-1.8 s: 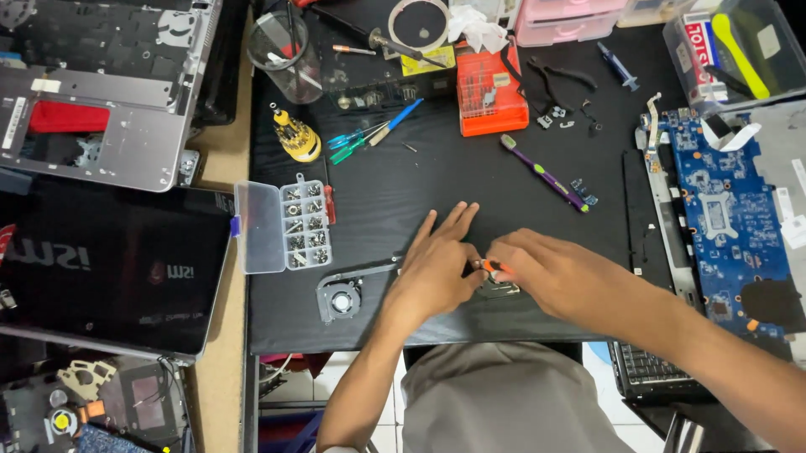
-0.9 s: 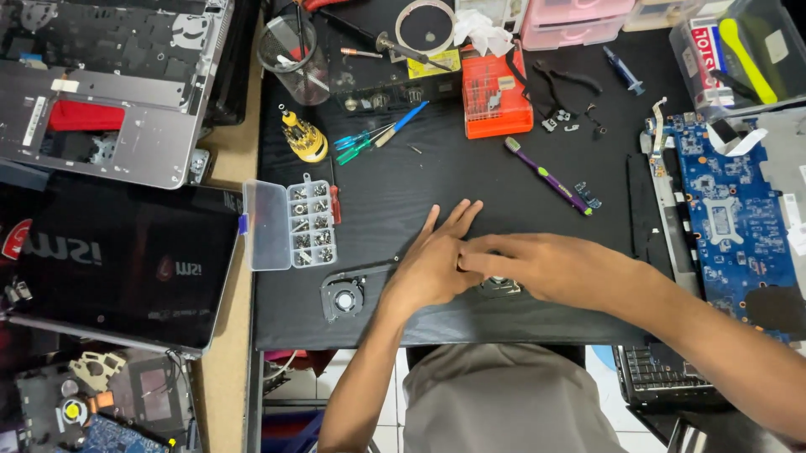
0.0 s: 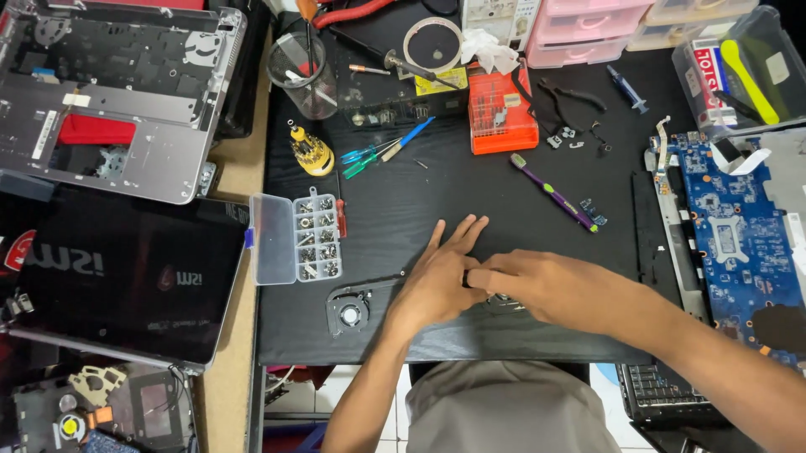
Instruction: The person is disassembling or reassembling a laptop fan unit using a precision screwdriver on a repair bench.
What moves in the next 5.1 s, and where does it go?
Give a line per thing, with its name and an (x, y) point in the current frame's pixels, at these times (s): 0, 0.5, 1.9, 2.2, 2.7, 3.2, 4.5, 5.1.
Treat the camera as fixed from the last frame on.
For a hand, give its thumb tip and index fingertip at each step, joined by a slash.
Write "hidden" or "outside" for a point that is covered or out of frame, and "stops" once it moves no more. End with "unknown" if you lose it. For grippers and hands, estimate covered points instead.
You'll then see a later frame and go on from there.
orange and black precision screwdriver: hidden (506, 263) (552, 263) (550, 264) (569, 264) (602, 259) (471, 175) (542, 232)
laptop dual-fan heatsink assembly: (402, 278) (403, 279) (413, 271) (416, 272) (415, 272) (414, 273) (423, 272) (423, 272)
left hand: (489, 291)/(488, 274) (492, 292)/(486, 282) (497, 295)/(493, 262) (496, 300)/(497, 266) (497, 301)/(498, 262) (500, 297)/(501, 272) (439, 234)/(438, 236) (493, 243)/(484, 219)
right hand: (510, 283)/(482, 288) (496, 279)/(484, 256) (521, 305)/(528, 302) (523, 302)/(533, 309) (532, 303)/(533, 272) (591, 260)/(564, 239) (463, 180)/(465, 169) (542, 235)/(560, 220)

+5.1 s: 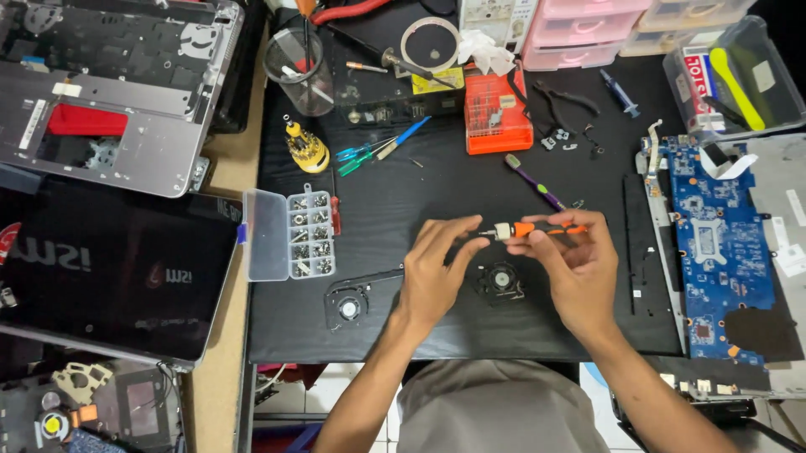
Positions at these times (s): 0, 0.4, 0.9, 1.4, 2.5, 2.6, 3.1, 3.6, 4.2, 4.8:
orange and black precision screwdriver: (535, 230) (551, 235) (560, 255) (568, 258) (565, 290) (564, 288) (553, 279) (567, 268) (559, 275) (566, 271)
left hand: (486, 241)/(478, 217) (497, 237)/(500, 232) (513, 265)/(500, 256) (506, 266)/(493, 262) (496, 293)/(467, 270) (495, 295)/(466, 272) (499, 288)/(472, 266) (502, 258)/(496, 248) (497, 256)/(501, 252) (504, 266)/(504, 256)
right hand: (535, 234)/(553, 219) (549, 239)/(566, 227) (555, 262)/(582, 253) (564, 262)/(592, 253) (552, 293)/(589, 304) (550, 293)/(587, 302) (542, 286)/(573, 282) (550, 272)/(583, 281) (533, 281)/(564, 292) (546, 275)/(578, 285)

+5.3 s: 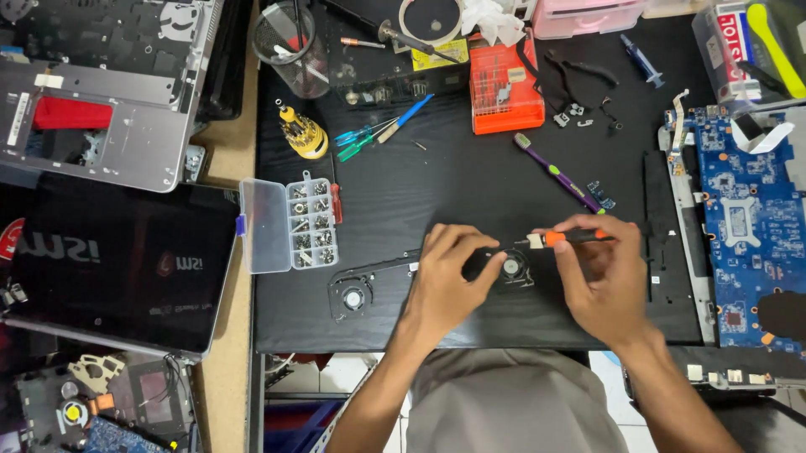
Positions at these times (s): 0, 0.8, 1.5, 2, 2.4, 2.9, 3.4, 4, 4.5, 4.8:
orange and black precision screwdriver: (570, 237) (557, 232) (562, 237) (580, 244) (581, 247) (580, 249) (572, 236) (579, 246) (586, 249) (585, 251)
left hand: (502, 250)/(495, 244) (512, 268)/(498, 250) (514, 267)/(503, 248) (515, 257)/(515, 256) (515, 261)/(514, 258) (512, 258)/(515, 259) (521, 283)/(503, 252) (517, 271)/(518, 261) (513, 267)/(510, 267) (511, 264)/(508, 264)
right hand: (556, 240)/(579, 228) (539, 249)/(535, 227) (547, 251)/(551, 228) (563, 252)/(583, 228) (566, 254)/(585, 231) (563, 257)/(583, 234) (555, 247)/(564, 224) (567, 259)/(583, 229) (570, 261)/(593, 232) (566, 264)/(593, 235)

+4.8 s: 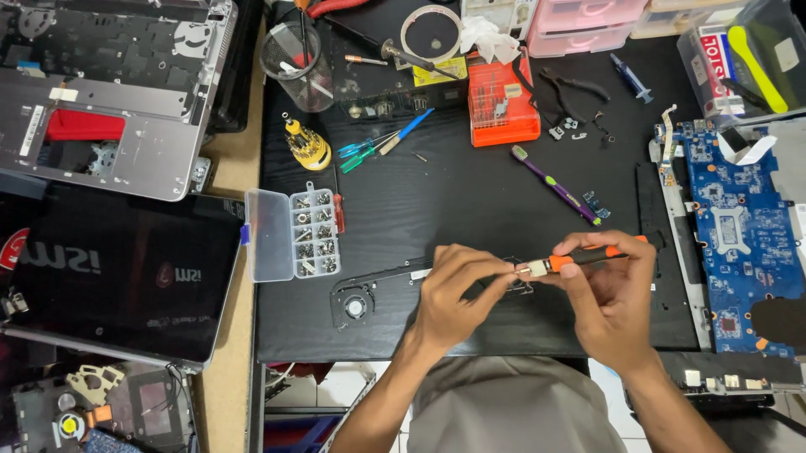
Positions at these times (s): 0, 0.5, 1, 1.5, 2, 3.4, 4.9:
orange and black precision screwdriver: (583, 257) (567, 240) (555, 240) (554, 242) (544, 243) (589, 265) (592, 267)
left hand: (512, 271)/(509, 271) (523, 304)/(501, 254) (524, 301)/(502, 260) (521, 299)/(502, 260) (520, 301)/(502, 259) (524, 280)/(524, 278) (516, 278)/(520, 275)
right hand: (565, 269)/(591, 241) (555, 250)/(567, 215) (543, 248)/(550, 217) (541, 250)/(547, 219) (533, 255)/(532, 225) (578, 273)/(613, 241) (562, 269)/(649, 250)

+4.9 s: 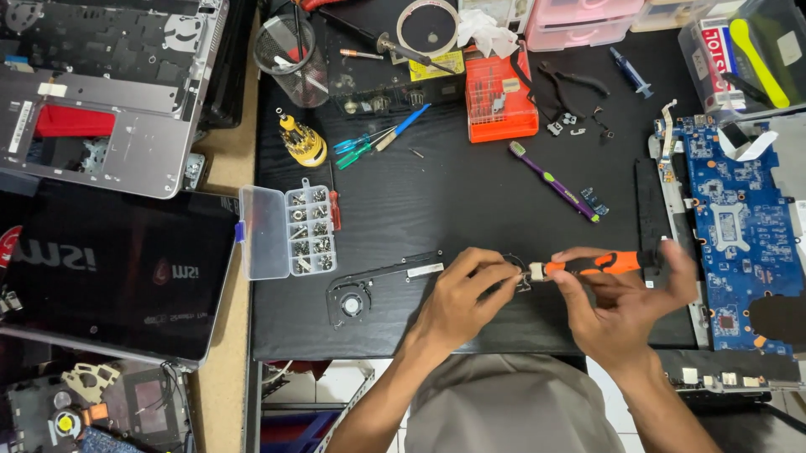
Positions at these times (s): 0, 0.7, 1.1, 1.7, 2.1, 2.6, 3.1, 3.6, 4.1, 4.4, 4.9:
orange and black precision screwdriver: (589, 264) (617, 259) (617, 266) (594, 292) (591, 293) (589, 292) (588, 292) (586, 294) (581, 302) (554, 299) (552, 311)
left hand: (513, 275)/(517, 272) (521, 296)/(509, 255) (523, 299)/(511, 260) (519, 291)/(519, 271) (517, 290)/(518, 268) stops
right hand: (560, 266)/(647, 248) (591, 263)/(669, 234) (592, 266)/(670, 246) (571, 284)/(634, 301) (567, 290)/(630, 302) (563, 288)/(626, 296) (562, 287)/(624, 300) (563, 289)/(620, 306) (562, 296)/(604, 322) (560, 308)/(564, 292) (548, 312)/(574, 341)

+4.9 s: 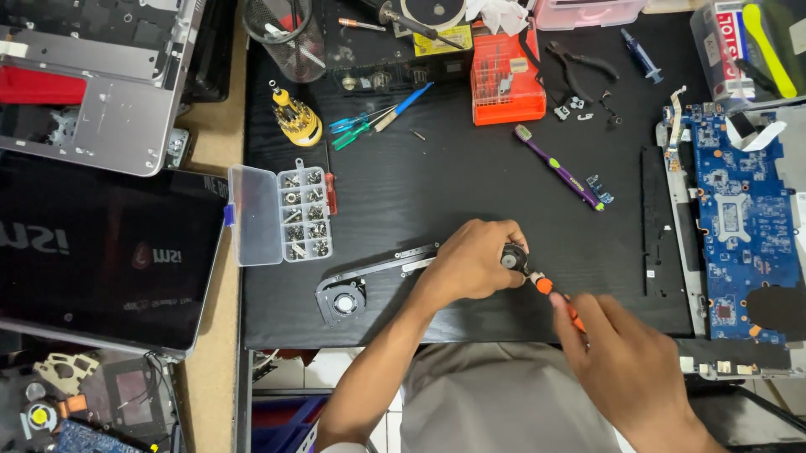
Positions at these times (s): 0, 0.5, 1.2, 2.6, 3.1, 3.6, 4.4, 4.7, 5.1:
orange and black precision screwdriver: (560, 301) (561, 303) (555, 295) (544, 292) (545, 297) (545, 285) (550, 284) (583, 290) (592, 290)
right hand: (556, 302)/(583, 331) (596, 345)/(557, 311) (583, 314)/(563, 298) (563, 312)/(549, 297) (582, 323)/(540, 290) (534, 309)/(564, 301) (550, 302)/(570, 300) (582, 309)/(589, 284) (586, 292)/(596, 281)

